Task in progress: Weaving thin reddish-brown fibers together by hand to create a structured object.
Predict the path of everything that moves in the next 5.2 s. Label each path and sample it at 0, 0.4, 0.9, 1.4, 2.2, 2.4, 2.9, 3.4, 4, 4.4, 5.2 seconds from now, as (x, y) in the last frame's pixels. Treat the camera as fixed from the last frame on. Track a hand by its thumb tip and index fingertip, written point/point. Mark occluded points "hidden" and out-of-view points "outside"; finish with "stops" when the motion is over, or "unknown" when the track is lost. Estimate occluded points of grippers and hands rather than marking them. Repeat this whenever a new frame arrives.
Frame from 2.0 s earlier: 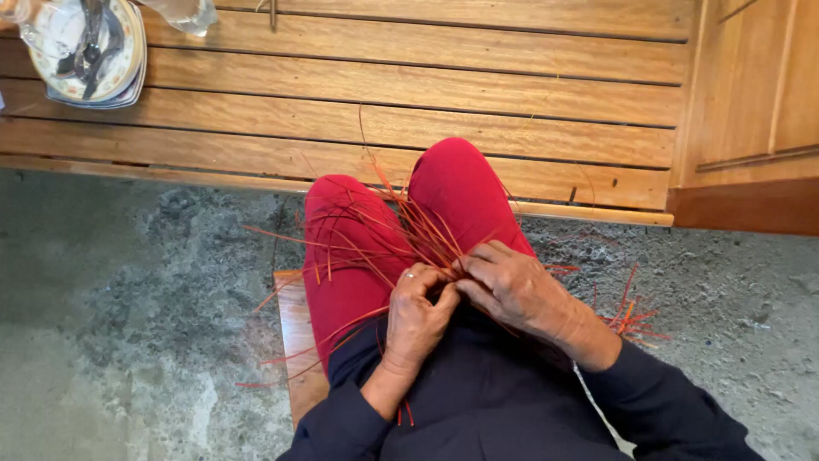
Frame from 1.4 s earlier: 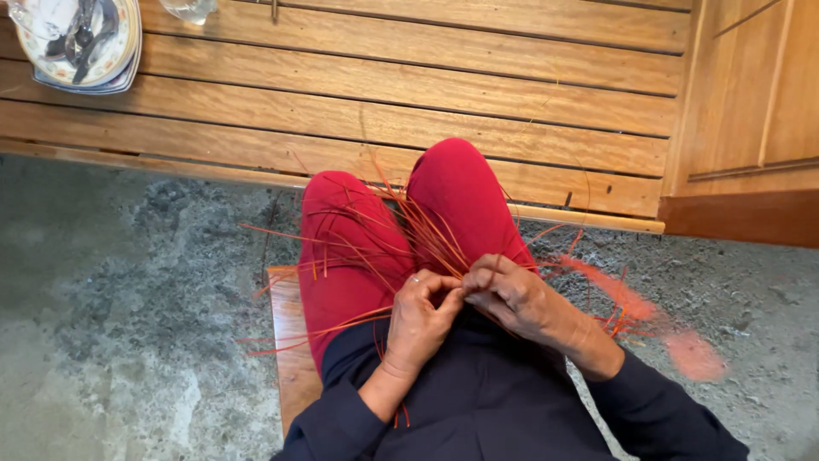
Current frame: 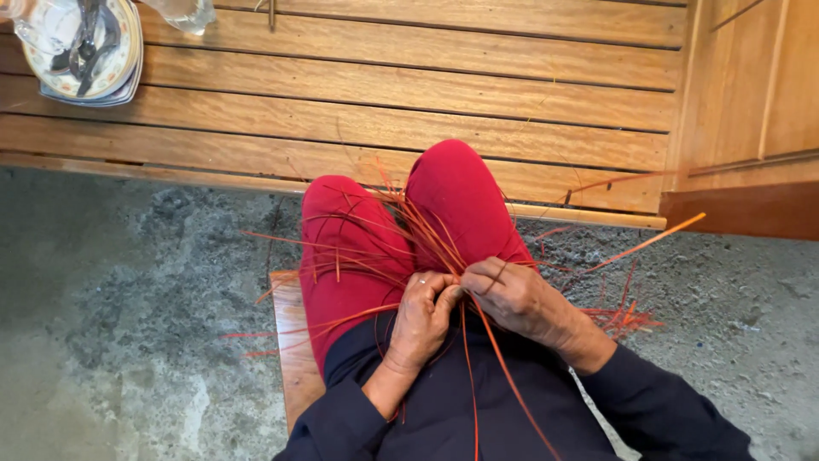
left hand: (459, 288)/(459, 286) (455, 291)/(453, 288) (460, 292)/(458, 288) (462, 293)/(460, 289) (460, 295)/(459, 289) (459, 291)/(458, 291) (464, 296)/(457, 290) (457, 292)/(452, 280) (462, 291)/(452, 280) (462, 292)/(460, 287) (447, 270)/(454, 287)
right hand: (468, 290)/(461, 286) (456, 285)/(458, 282) (480, 312)/(465, 308) (466, 281)/(469, 284) (472, 310)/(483, 320) (473, 314)/(475, 309) (467, 290)/(457, 285) stops

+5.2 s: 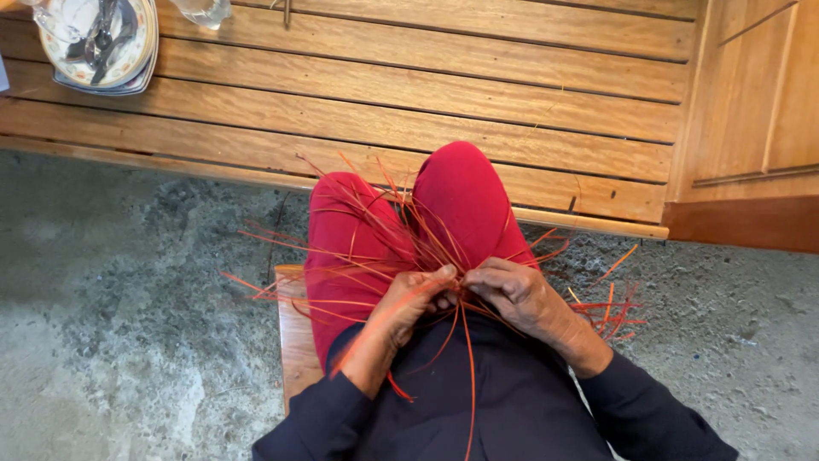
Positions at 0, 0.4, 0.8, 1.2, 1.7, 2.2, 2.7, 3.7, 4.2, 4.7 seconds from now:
left hand: (453, 269)/(460, 287) (468, 297)/(465, 289) (468, 293)/(467, 289) (469, 295)/(469, 289) (468, 293)/(469, 287) stops

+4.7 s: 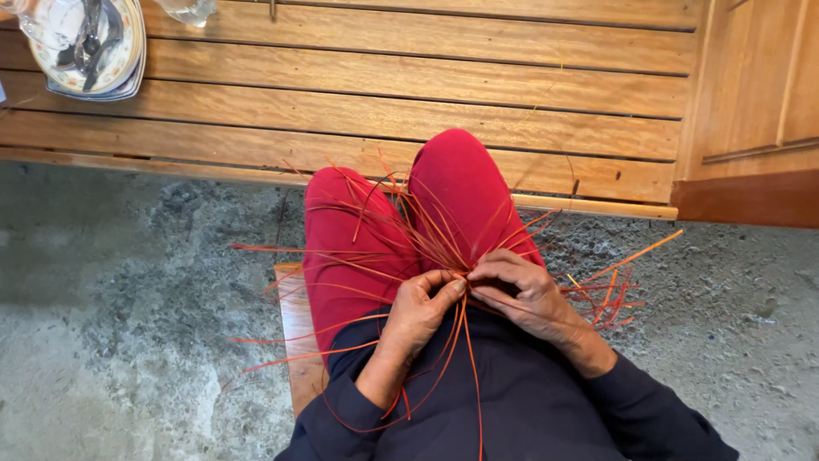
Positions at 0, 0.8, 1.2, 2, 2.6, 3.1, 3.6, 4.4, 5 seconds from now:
left hand: (469, 282)/(468, 280) (467, 281)/(467, 280) (466, 282)/(466, 282) (465, 287)/(465, 286) (466, 285)/(466, 284) (463, 281)/(462, 281) (464, 282)/(464, 280) (458, 291)/(457, 288) (449, 294)/(449, 297)
right hand: (473, 292)/(469, 279) (482, 277)/(475, 276) (479, 292)/(472, 284) (475, 300)/(476, 294) (472, 284)/(463, 275) (471, 299)/(472, 294) (474, 288)/(466, 278) (477, 284)/(462, 273) (478, 292)/(475, 284)

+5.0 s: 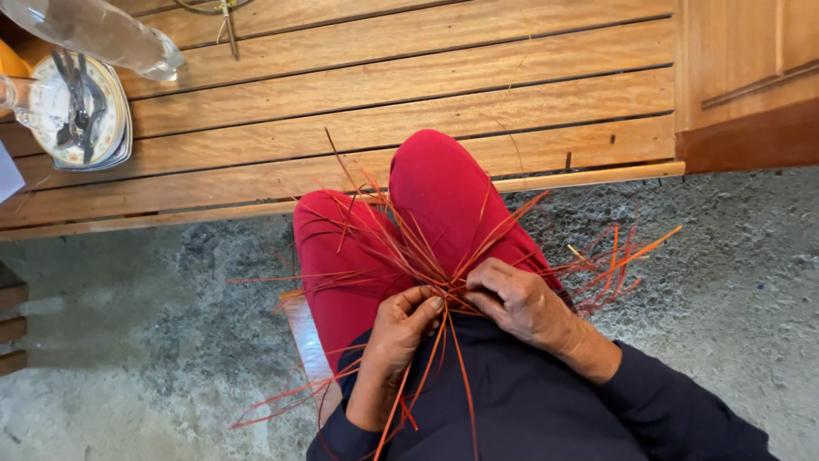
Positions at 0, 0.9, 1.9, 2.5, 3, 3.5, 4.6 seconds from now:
bunch of reddish-brown weaving fibers: (452, 289) (446, 282) (439, 291) (441, 290) (436, 283) (447, 282) (438, 287)
left hand: (443, 298)/(445, 301) (444, 288)/(448, 284) (441, 295)/(445, 294) (444, 291)/(446, 285) (443, 290)/(441, 283) (443, 285)/(443, 275) (438, 302)/(440, 293)
right hand: (465, 295)/(461, 286) (450, 264)/(452, 260) (444, 311)/(437, 307) (492, 226)/(482, 213) (436, 291)/(434, 282) (466, 308)/(458, 303) (443, 301)/(439, 288)

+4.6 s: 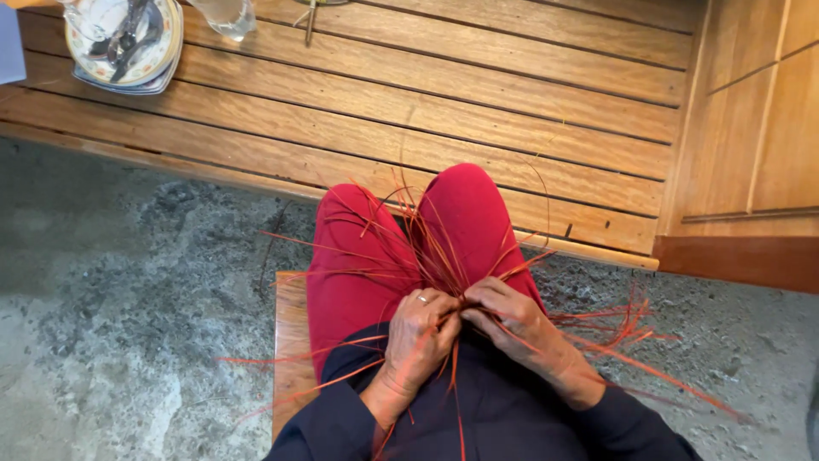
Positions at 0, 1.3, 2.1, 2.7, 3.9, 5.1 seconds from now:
right hand: (464, 315)/(462, 302) (473, 315)/(472, 313) (469, 307)/(467, 298) (471, 343)/(471, 334) (466, 314)/(463, 308) (473, 313)/(472, 314)

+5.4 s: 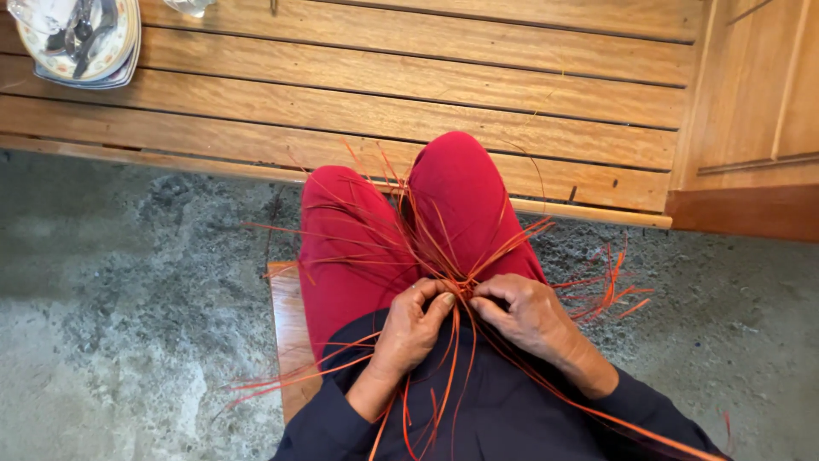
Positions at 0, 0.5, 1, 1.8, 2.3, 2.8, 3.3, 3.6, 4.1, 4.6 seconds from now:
left hand: (454, 294)/(460, 293) (456, 292)/(460, 289) (455, 294)/(458, 292) (458, 290)/(461, 288) (455, 295)/(458, 287) (424, 293)/(426, 291) (463, 306)/(463, 297) stops
right hand: (471, 302)/(469, 296) (477, 296)/(474, 287) (471, 311)/(471, 288) (469, 331)/(457, 287) (457, 297)/(455, 289) (477, 291)/(472, 292) (471, 295)/(470, 299) (473, 299)/(473, 298) (485, 326)/(473, 318) (471, 306)/(461, 298)

